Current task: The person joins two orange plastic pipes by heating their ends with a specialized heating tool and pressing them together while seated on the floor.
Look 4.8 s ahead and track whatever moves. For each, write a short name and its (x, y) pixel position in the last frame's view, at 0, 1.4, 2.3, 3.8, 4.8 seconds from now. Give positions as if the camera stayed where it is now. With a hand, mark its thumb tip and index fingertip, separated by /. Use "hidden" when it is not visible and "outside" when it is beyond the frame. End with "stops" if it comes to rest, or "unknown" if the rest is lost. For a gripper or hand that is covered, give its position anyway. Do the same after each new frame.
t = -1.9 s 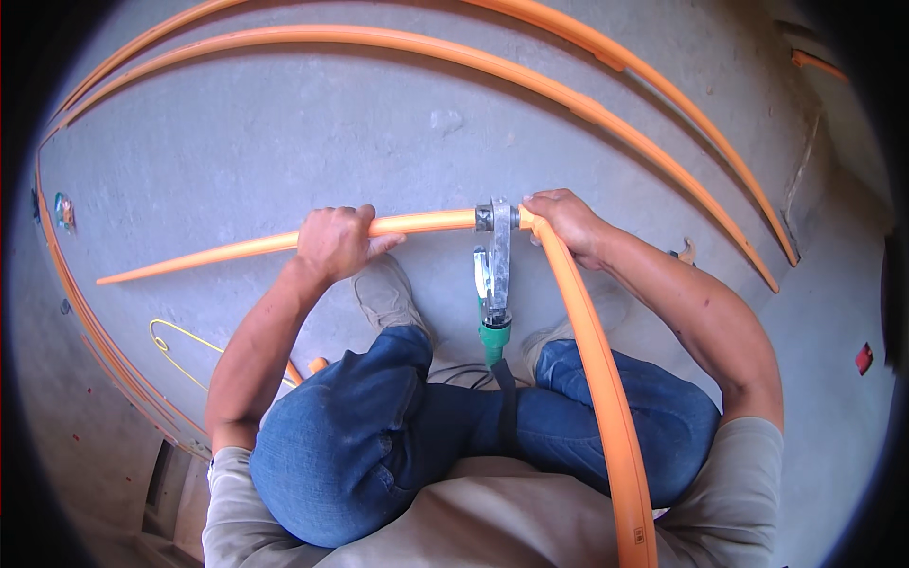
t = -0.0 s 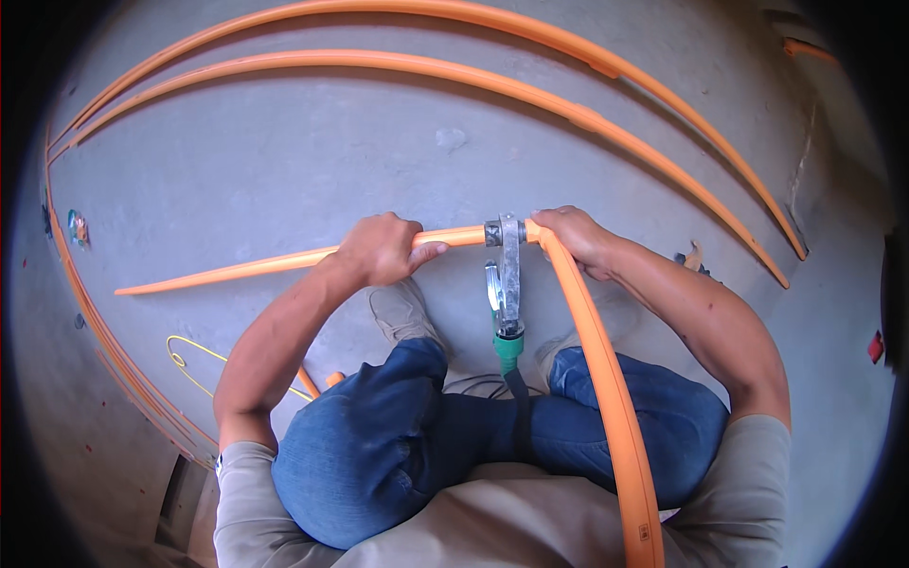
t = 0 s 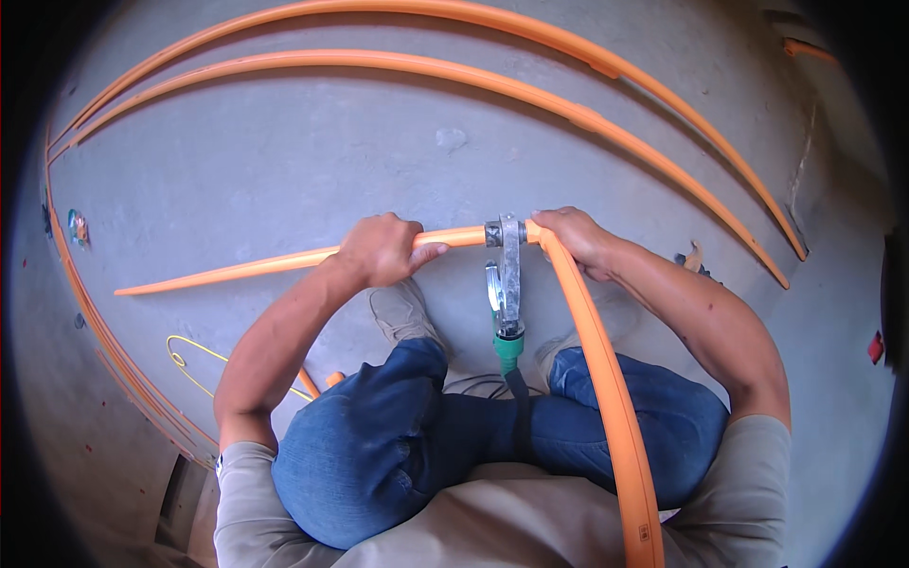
right hand: (533, 212)/(542, 238) (532, 210)/(536, 238) (533, 212)/(536, 239) (546, 214)/(548, 221) (547, 247)/(545, 228)

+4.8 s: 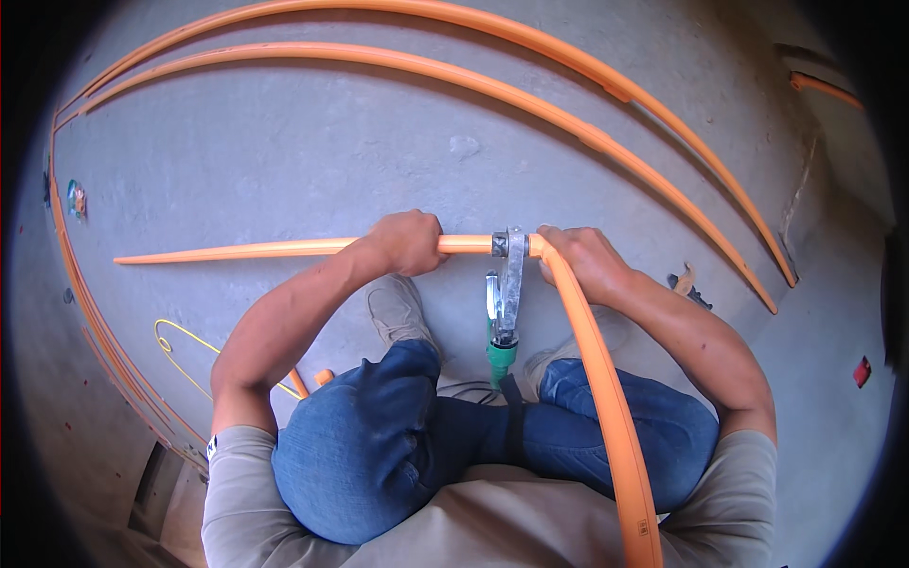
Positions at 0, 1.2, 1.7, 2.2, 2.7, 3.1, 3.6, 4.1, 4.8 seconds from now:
orange pipe with elbow fitting: (608, 395) (759, 290) (763, 327) (651, 374) (595, 406) (574, 409) (578, 404) (584, 402) (587, 405)
right hand: (549, 260)/(547, 241) (549, 255)/(539, 241) (550, 257)/(540, 237) (546, 257)/(540, 230) (543, 259)/(542, 229) (541, 261)/(540, 229) (571, 246)/(550, 219) (574, 207)/(573, 187) (537, 228)/(538, 256)

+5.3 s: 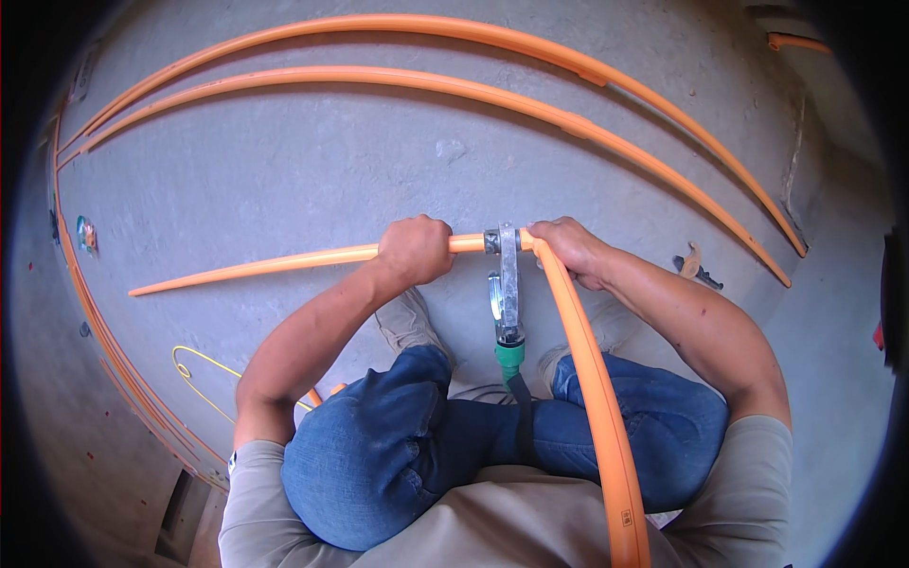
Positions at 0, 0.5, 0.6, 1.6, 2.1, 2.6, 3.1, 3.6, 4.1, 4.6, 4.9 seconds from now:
straight orange pipe: (315, 258) (315, 261) (314, 260) (314, 260) (311, 258) (312, 257) (310, 255) (309, 255) (314, 320) (324, 341) (326, 342)
orange pipe with elbow fitting: (599, 395) (599, 395) (600, 395) (604, 395) (612, 390) (770, 282) (705, 344) (695, 358) (766, 320) (752, 345) (658, 381)
left hand: (446, 248)/(439, 243) (446, 246)/(439, 242) (448, 246)/(439, 242) (456, 249)/(446, 245) (453, 247)/(447, 244) (455, 247)/(451, 240) (457, 244)/(451, 239) (452, 244)/(446, 239) (453, 341)/(458, 332) (479, 384)/(509, 362) (476, 383)/(504, 360)
right hand: (528, 225)/(531, 248) (530, 224)/(532, 247) (539, 224)/(541, 249) (542, 252)/(541, 227) (540, 253)/(545, 233) (547, 248)/(544, 236) (543, 252)/(548, 240) (551, 247)/(556, 235) (557, 249)/(556, 237) (552, 251)/(549, 237) (552, 252)/(560, 238)

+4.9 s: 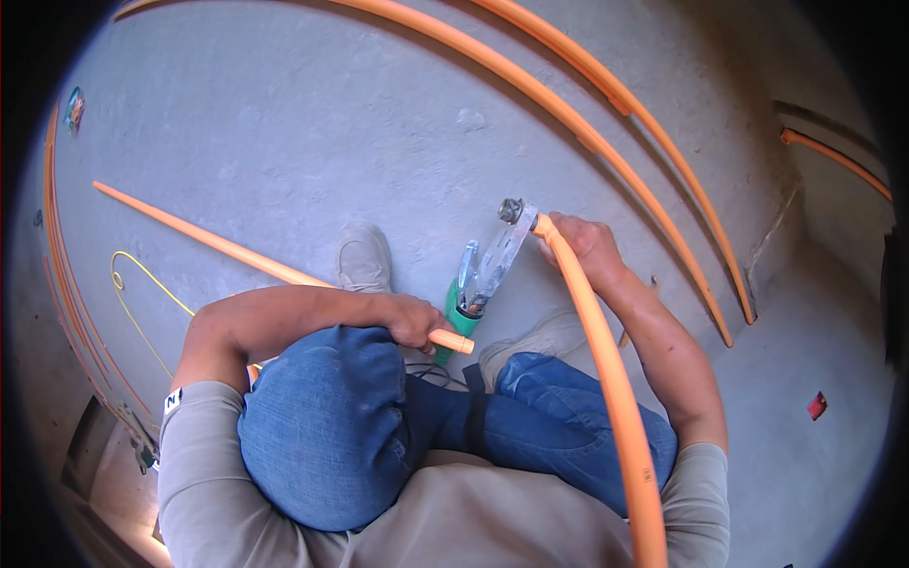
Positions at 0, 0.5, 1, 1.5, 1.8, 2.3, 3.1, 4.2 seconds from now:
straight orange pipe: (284, 273) (283, 271) (282, 269) (283, 260) (294, 179) (311, 174) (312, 176) (308, 200)
orange pipe with elbow fitting: (616, 383) (620, 387) (615, 391) (620, 389) (596, 380) (588, 388) (584, 386) (571, 401)
left hand: (430, 352)/(461, 337) (430, 348)/(454, 335) (429, 344)/(448, 334) (430, 331)/(435, 320) (447, 216)/(434, 203) (456, 197)/(443, 187) (462, 202)/(453, 191) (467, 235)/(461, 228)
right hand: (543, 240)/(554, 231) (544, 242)/(556, 233) (546, 245)/(559, 228) (587, 235)/(597, 221) (569, 231)/(579, 202) (554, 241)/(565, 203) (545, 248)/(560, 205) (536, 271)/(548, 249)

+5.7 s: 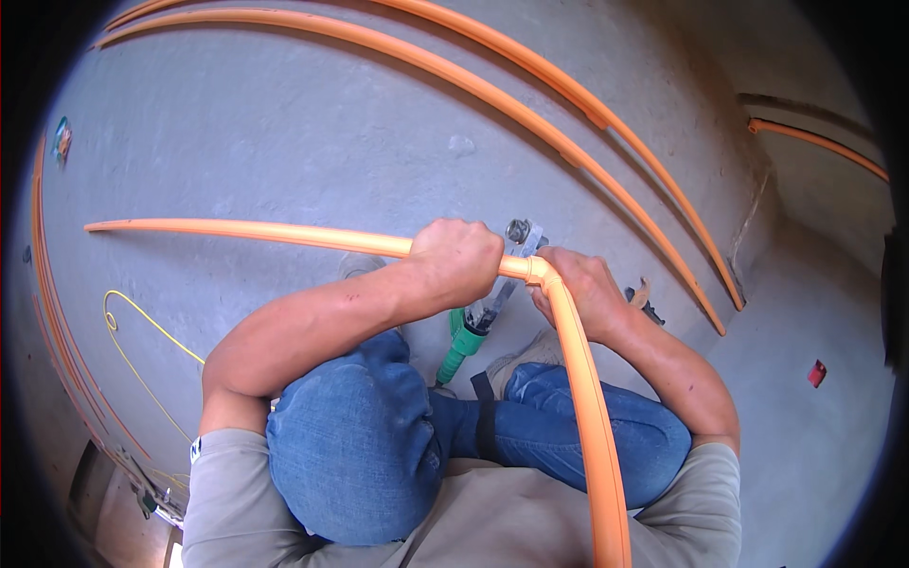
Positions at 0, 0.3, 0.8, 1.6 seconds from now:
straight orange pipe: (310, 234) (309, 235) (310, 224) (367, 106)
orange pipe with elbow fitting: (588, 400) (587, 399) (593, 397) (631, 354)
left hand: (480, 264)/(474, 262) (480, 264)/(474, 262) (489, 261)/(480, 259) (555, 195)/(540, 186)
right hand: (538, 288)/(542, 261) (540, 287)/(538, 256) (546, 285)/(549, 257) (589, 217)/(594, 200)

